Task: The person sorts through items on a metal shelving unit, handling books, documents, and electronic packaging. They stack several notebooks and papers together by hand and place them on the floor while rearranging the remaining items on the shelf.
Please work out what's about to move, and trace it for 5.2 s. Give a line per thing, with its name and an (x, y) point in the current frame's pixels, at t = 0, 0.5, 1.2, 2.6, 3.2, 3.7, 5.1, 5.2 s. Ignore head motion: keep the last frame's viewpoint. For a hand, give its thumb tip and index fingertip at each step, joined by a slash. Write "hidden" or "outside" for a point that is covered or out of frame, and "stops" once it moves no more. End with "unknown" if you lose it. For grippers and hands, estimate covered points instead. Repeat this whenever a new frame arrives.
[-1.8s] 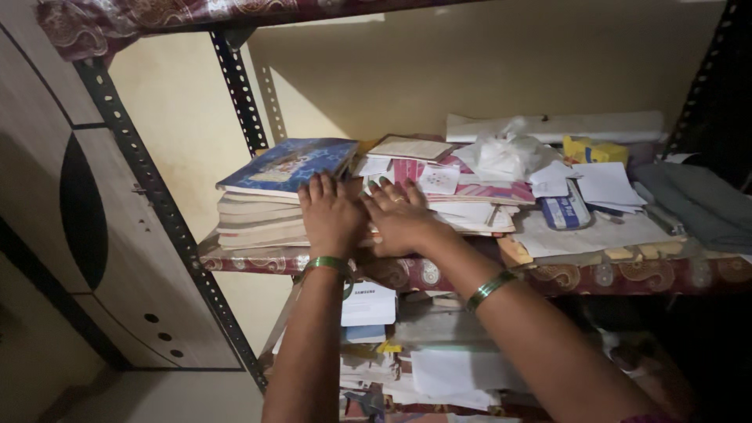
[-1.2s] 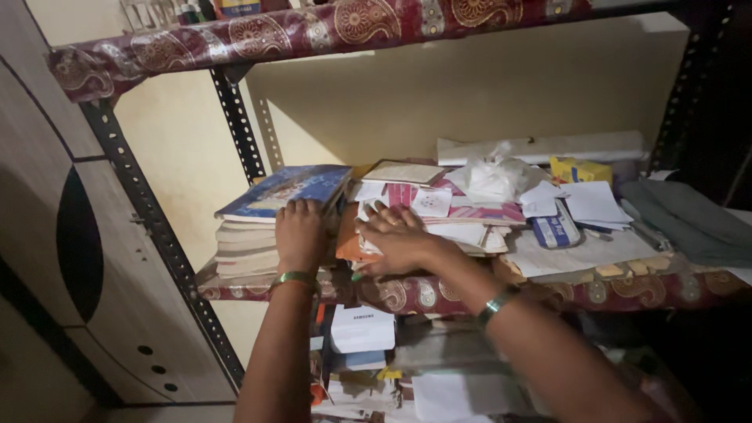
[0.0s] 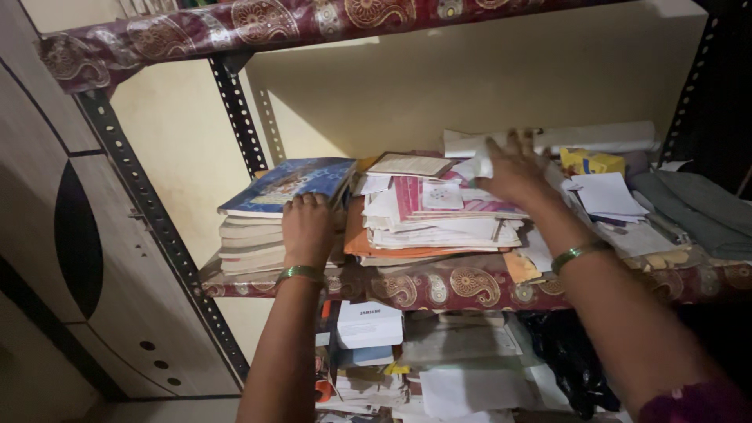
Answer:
blue star-patterned notebook stack: (289, 187) (289, 187) (289, 187) (285, 206) (306, 217) (321, 226) (514, 379) (515, 390)
crumpled white plastic bag: (499, 168) (496, 173) (505, 174) (387, 190) (414, 196) (436, 190) (436, 190) hidden
left hand: (322, 212)/(317, 201) (460, 232)/(447, 190) (468, 235)/(464, 200) (324, 212)/(320, 205) (354, 242)/(353, 225) (380, 254)/(370, 249) (454, 399)/(434, 347) (449, 414)/(425, 353)
right hand: (472, 188)/(485, 142) (476, 190)/(489, 158) (496, 185)/(521, 156) (396, 190)/(414, 180) (421, 209)/(438, 163) (390, 204)/(380, 213) outside/(581, 364) (595, 420)/(572, 362)

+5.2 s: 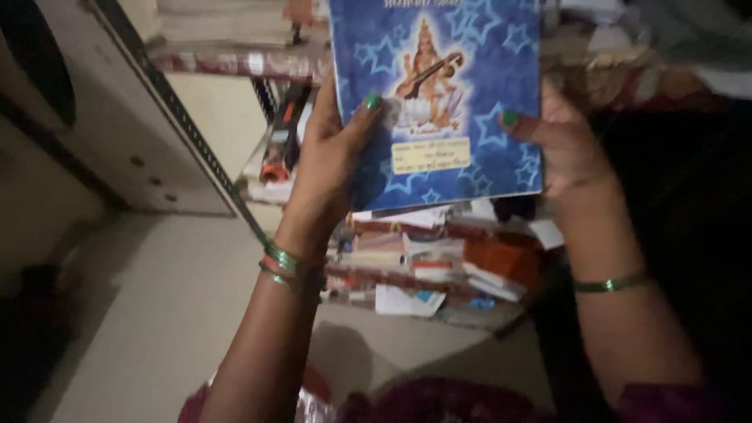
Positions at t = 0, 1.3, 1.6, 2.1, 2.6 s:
blue star-patterned notebook stack: (435, 82) (186, 396) (197, 407) (238, 403) (250, 402)
left hand: (372, 104)/(360, 60) outside outside outside outside
right hand: (500, 119)/(498, 77) (244, 366)/(225, 346) (245, 377)/(233, 365) (269, 376)/(262, 370) (283, 378)/(267, 353)

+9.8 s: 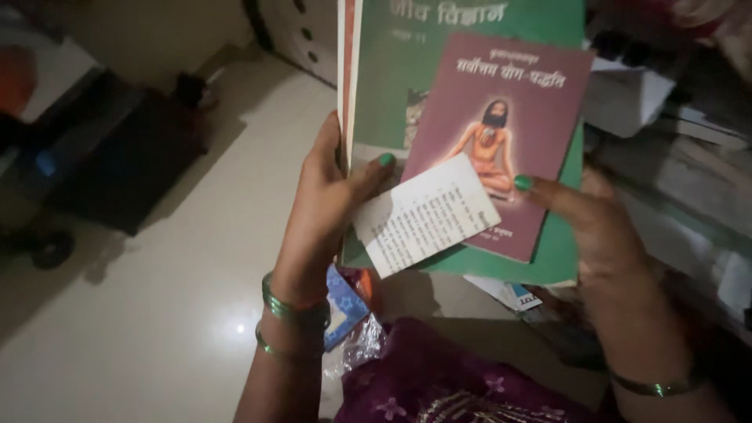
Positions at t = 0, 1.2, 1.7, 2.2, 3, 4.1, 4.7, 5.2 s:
green textbook stack with maroon booklet: (464, 135) (290, 294) (269, 293) (361, 379) stops
left hand: (383, 163)/(375, 118) (319, 347)/(309, 342) (321, 324)/(297, 321) (305, 245)/(287, 225) outside outside outside outside
right hand: (526, 183)/(513, 163) (364, 304)/(365, 292) (345, 304)/(345, 281) (322, 245)/(311, 211) outside unknown

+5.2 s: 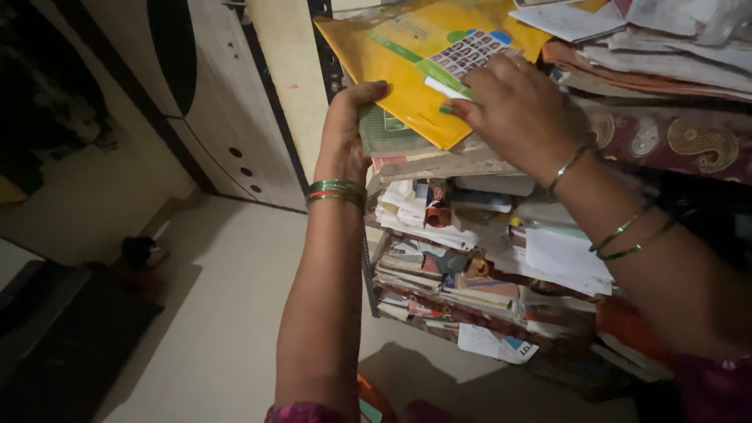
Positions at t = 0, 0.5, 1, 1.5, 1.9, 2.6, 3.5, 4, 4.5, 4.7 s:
stack of files with yellow photo-paper packet: (432, 76) (444, 113) (454, 153) (447, 184) (355, 257) (266, 396) outside outside outside outside
white handwritten note: (570, 20) (570, 20) (619, 129) (496, 225) (401, 307) (305, 406) outside outside (318, 422) hidden
blue and white pen: (449, 89) (563, 189) (571, 169) hidden hidden hidden hidden hidden outside outside
left hand: (380, 85)/(391, 79) (375, 134)/(389, 126) (364, 199)/(374, 179) (362, 241)/(370, 215) (251, 313)/(278, 280) outside outside outside outside outside
right hand: (461, 103)/(477, 87) (567, 141)/(557, 146) (659, 102)/(597, 92) (502, 184)/(490, 161) (415, 253)/(396, 233) (304, 374)/(291, 361) (352, 417)/(342, 400) (327, 406)/(317, 392) outside outside

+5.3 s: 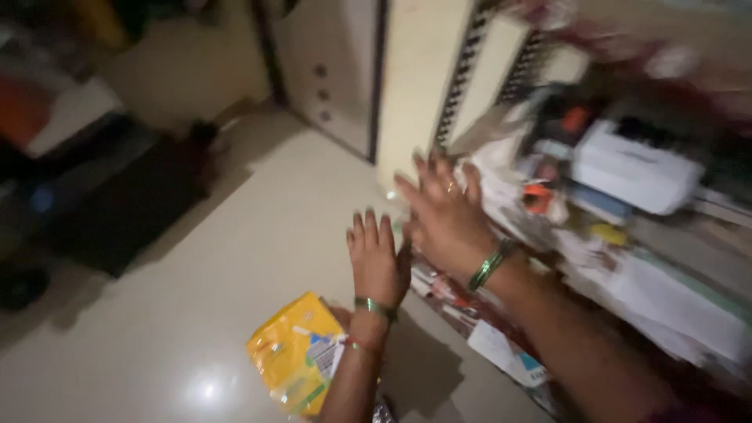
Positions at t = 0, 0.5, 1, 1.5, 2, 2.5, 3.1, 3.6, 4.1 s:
left hand: (409, 250)/(385, 217) (736, 11)/outside outside outside outside (665, 13)/(711, 12) (670, 44)/(713, 28) outside/(746, 9) outside
right hand: (408, 227)/(403, 180) outside outside outside outside outside outside outside (737, 34)/outside

